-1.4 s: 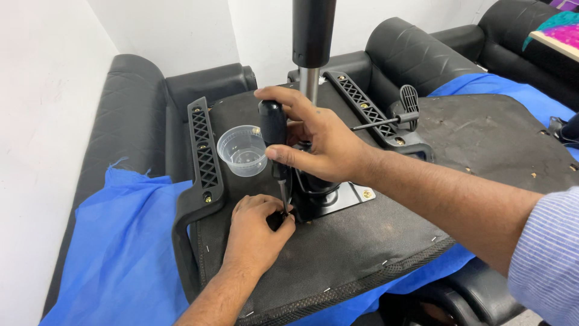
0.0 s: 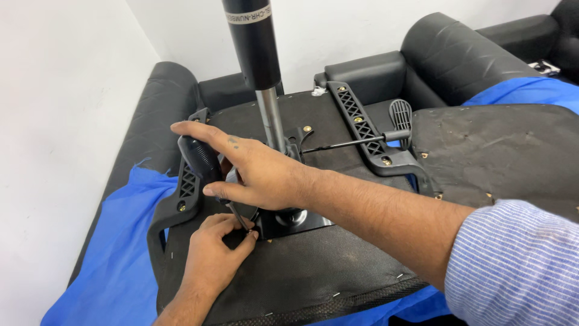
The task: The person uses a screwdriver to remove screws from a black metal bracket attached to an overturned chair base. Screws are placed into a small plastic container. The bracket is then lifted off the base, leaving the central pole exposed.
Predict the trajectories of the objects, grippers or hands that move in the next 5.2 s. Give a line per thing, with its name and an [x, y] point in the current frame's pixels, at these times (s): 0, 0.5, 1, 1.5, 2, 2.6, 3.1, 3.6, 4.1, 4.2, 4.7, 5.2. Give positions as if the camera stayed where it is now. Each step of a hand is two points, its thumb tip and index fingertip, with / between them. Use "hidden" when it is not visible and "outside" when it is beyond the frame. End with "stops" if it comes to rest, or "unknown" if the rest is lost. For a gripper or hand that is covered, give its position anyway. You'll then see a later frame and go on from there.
black-handled screwdriver: [215, 181] [209, 176] [202, 179] [202, 178] [206, 177] [213, 179] [211, 174] [211, 172] [216, 173] [211, 173] stops
right hand: [205, 192]/[172, 121] [203, 166]/[185, 121] [191, 158]/[183, 119] [198, 168]/[181, 118] [206, 168]/[180, 117] [207, 162]/[190, 128] [197, 147]/[190, 127] [188, 153]/[199, 131] [198, 144]/[213, 145] [194, 145]/[209, 145] [196, 144]/[208, 147] [200, 140]/[198, 146]

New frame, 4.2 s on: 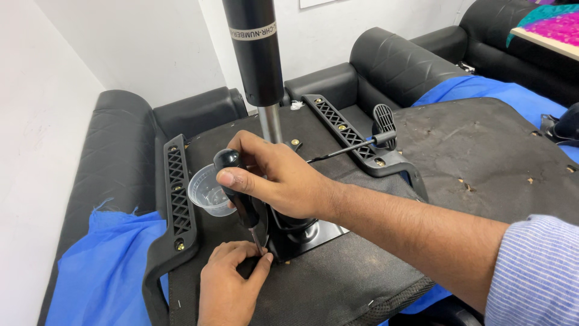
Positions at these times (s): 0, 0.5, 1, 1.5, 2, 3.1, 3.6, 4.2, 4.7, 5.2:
right hand: [225, 173]/[229, 171] [225, 173]/[226, 173] [232, 167]/[216, 173] [231, 172]/[215, 170] [222, 205]/[212, 178] [227, 203]/[222, 181] [227, 207]/[229, 181] [229, 204]/[232, 185] [231, 204]/[239, 183] [228, 200]/[222, 179]

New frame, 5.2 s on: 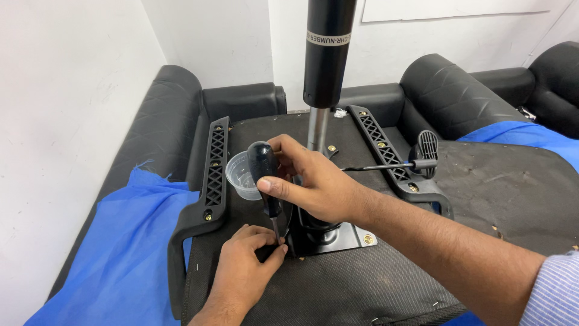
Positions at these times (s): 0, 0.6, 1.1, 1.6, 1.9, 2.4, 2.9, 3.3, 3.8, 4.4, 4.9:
right hand: [263, 183]/[258, 163] [259, 196]/[264, 171] [257, 195]/[260, 174] [259, 197]/[254, 170] [253, 205]/[260, 166] [263, 199]/[251, 166] [258, 201]/[253, 164] [256, 206]/[255, 168] [258, 208]/[250, 177] [256, 208]/[245, 169] [253, 218]/[257, 176]

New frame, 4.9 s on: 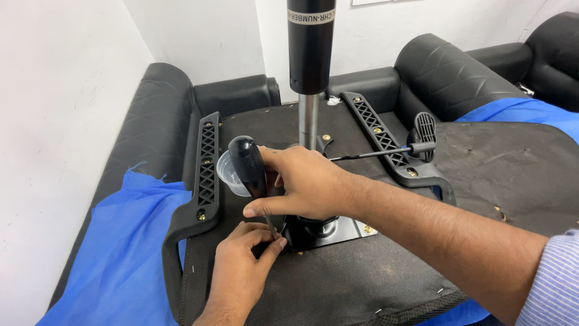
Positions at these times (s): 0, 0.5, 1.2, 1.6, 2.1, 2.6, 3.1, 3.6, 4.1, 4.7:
black-handled screwdriver: [257, 187] [253, 187] [248, 187] [254, 187] [251, 189] [250, 188] [249, 189] [249, 191] [249, 190] [241, 192]
right hand: [248, 215]/[250, 172] [248, 207]/[245, 165] [250, 204]/[240, 166] [252, 213]/[247, 174] [249, 212]/[242, 178] [248, 213]/[247, 171] [247, 217]/[250, 184] [248, 211]/[246, 188] [246, 210]/[241, 175] [251, 203]/[241, 173]

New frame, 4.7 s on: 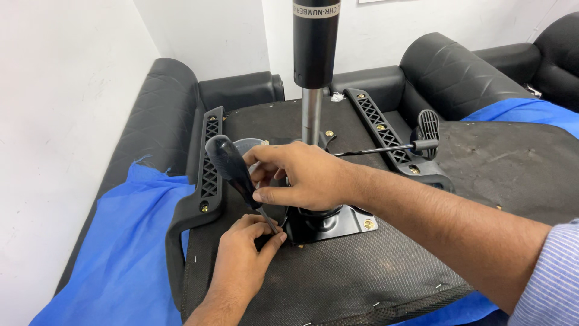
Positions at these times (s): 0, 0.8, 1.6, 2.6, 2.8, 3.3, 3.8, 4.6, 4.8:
right hand: [253, 196]/[244, 167] [252, 208]/[270, 187] [252, 212]/[265, 189] [260, 205]/[254, 183] [250, 206]/[264, 188] [249, 205]/[245, 185] [254, 204]/[251, 189] [243, 209]/[254, 186] [243, 216]/[254, 191]

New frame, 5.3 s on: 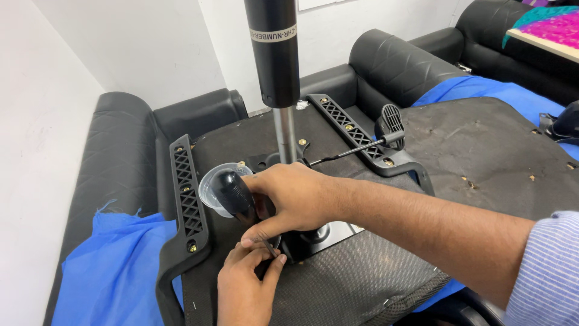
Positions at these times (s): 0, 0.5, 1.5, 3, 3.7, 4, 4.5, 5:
black-handled screwdriver: [249, 216] [242, 218] [237, 219] [255, 210] [260, 205] [267, 206] [270, 209] [267, 207]
right hand: [247, 245]/[254, 217] [247, 239]/[254, 215] [249, 239]/[240, 211] [245, 202]/[227, 180] [253, 188]/[230, 169] [253, 192]/[235, 174] [258, 181]/[228, 168] [253, 175]/[235, 178]

